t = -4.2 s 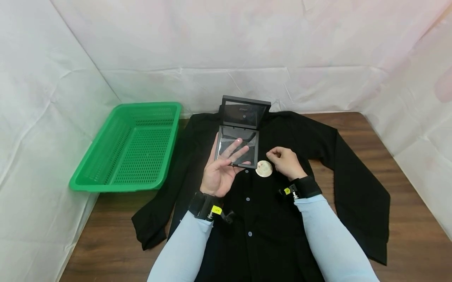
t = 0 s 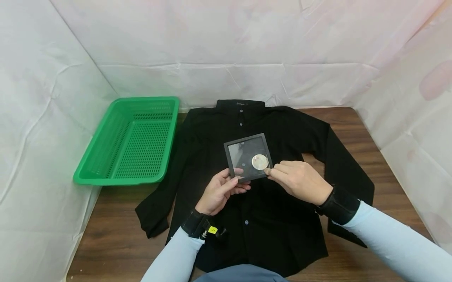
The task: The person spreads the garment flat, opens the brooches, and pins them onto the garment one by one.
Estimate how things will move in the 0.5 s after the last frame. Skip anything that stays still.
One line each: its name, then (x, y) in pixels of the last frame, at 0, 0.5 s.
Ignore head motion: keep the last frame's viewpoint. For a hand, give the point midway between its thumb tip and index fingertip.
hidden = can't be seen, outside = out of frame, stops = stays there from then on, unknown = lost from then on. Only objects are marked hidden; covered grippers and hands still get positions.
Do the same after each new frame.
right hand: (269, 178) (271, 165)

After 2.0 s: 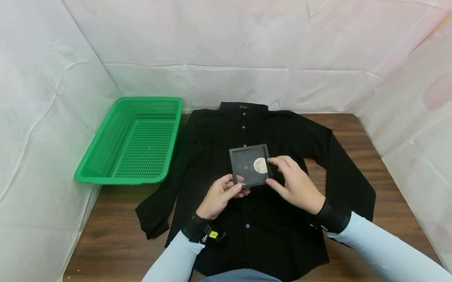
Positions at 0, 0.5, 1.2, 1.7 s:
black-framed clear display case: (251, 165) (256, 168) (256, 163) (278, 150)
right hand: (266, 173) (252, 191) (254, 185) (271, 171)

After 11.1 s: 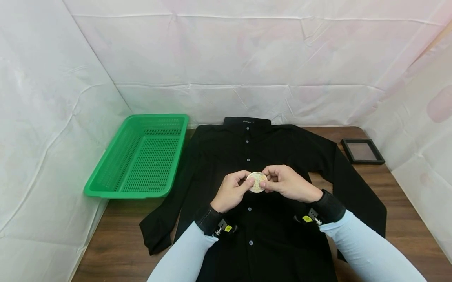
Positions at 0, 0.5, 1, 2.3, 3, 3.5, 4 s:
round cream brooch: (257, 182) (256, 182) (251, 176) (247, 187) (253, 173) (256, 165) (259, 159)
left hand: (255, 181) (254, 180) (250, 174) (250, 175) (254, 172) (257, 164) (261, 159)
right hand: (260, 185) (259, 185) (252, 182) (251, 189) (255, 177) (258, 170) (262, 165)

